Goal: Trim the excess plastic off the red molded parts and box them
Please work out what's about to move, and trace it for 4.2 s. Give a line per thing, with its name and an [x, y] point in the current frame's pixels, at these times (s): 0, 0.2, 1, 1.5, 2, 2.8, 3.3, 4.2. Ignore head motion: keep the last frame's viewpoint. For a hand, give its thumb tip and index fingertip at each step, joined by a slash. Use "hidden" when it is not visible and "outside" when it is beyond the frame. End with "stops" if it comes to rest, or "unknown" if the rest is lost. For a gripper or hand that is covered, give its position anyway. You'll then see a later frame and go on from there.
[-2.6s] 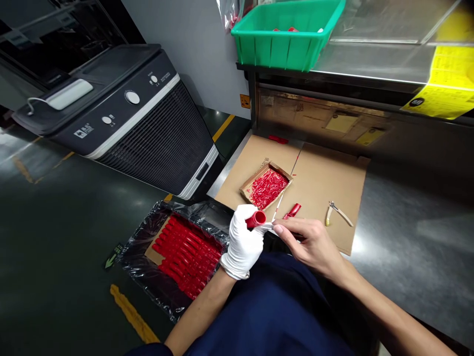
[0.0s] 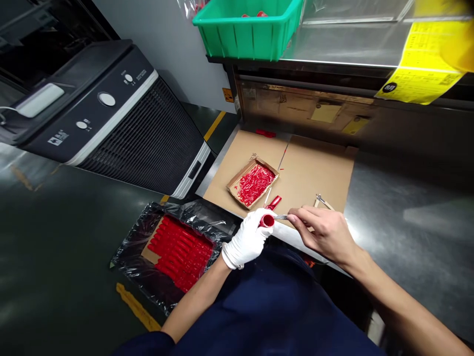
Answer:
red molded plastic part: [267, 222] [263, 223] [258, 219] [256, 218] [263, 215] [250, 225] stops
silver utility knife: [286, 218] [282, 218] [277, 219] [281, 224] [280, 212] [273, 218] [269, 222] [279, 224]
left hand: [271, 227]/[275, 221] [268, 228]/[269, 226] [262, 226]/[266, 219] [262, 223]/[262, 212] [271, 227]/[261, 206] [255, 233]/[257, 221] [254, 236]/[258, 229] [258, 234]/[254, 221]
right hand: [292, 219]/[291, 219] [286, 219]/[286, 219] [280, 221]/[281, 221] [278, 223]/[280, 231] [262, 215]/[273, 231] [278, 222]/[274, 219] [275, 225]/[271, 222] [264, 230]/[274, 238]

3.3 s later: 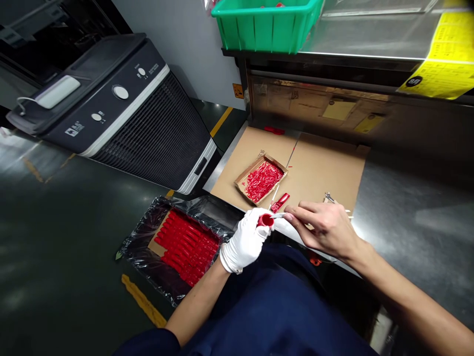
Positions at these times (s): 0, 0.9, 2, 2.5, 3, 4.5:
red molded plastic part: [266, 221] [263, 219] [282, 227] [289, 231] [294, 226] [220, 232]
silver utility knife: [282, 216] [293, 218] [344, 226] stops
cream wedge sponge: hidden hidden [307, 215] [307, 215] [307, 215] [292, 216]
left hand: [269, 227]/[272, 222] [273, 226]/[269, 214] [301, 237]/[290, 208] [307, 238]/[296, 213] [309, 233]/[301, 220] [216, 210]/[225, 204]
right hand: [291, 217]/[286, 215] [279, 222]/[288, 231] [314, 264]/[314, 265] unknown

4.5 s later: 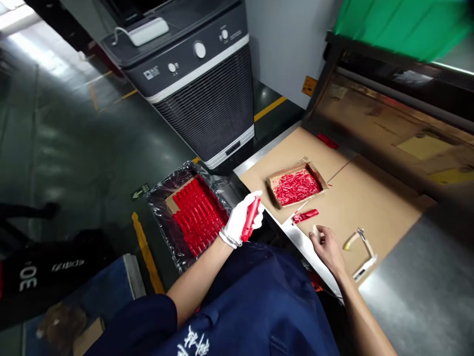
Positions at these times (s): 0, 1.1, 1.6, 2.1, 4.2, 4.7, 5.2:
red molded plastic part: [250, 219] [236, 232] [230, 230] [215, 226] hidden hidden hidden
red molded plastic part: [305, 216] [305, 216] [305, 216] [305, 216] [298, 218] [277, 219] [262, 213]
cream wedge sponge: [317, 233] [248, 224] [235, 236] [225, 218] [316, 216] [309, 212] [281, 218]
left hand: [255, 197]/[262, 195] [251, 202]/[244, 216] [242, 196]/[237, 209] [221, 192]/[219, 201] [203, 195]/[202, 194] [286, 205]/[284, 233] [267, 196]/[273, 206]
right hand: [310, 231]/[313, 227] [243, 247]/[229, 235] [237, 243]/[224, 232] [220, 237]/[203, 226] [307, 208]/[310, 215] [293, 216]/[286, 204] [279, 227]/[279, 212]

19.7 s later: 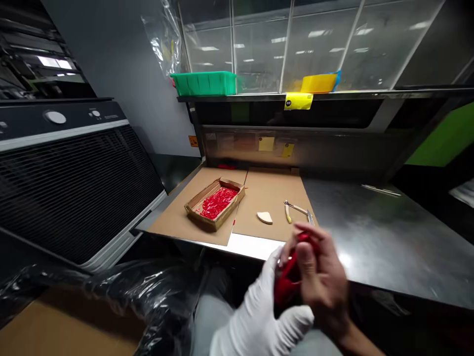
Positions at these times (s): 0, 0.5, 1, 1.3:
red molded plastic part: [290, 274] [259, 279] [239, 297] [240, 296]
cream-handled cutting pliers: [292, 209] [288, 205] [306, 190] [278, 268]
left hand: [307, 316]/[281, 255] [256, 267]/[246, 266] [228, 258]/[232, 265] [233, 255]/[238, 258]
right hand: [298, 252]/[292, 233] [284, 210]/[291, 207] [310, 185]/[295, 184] [287, 281]/[269, 254]

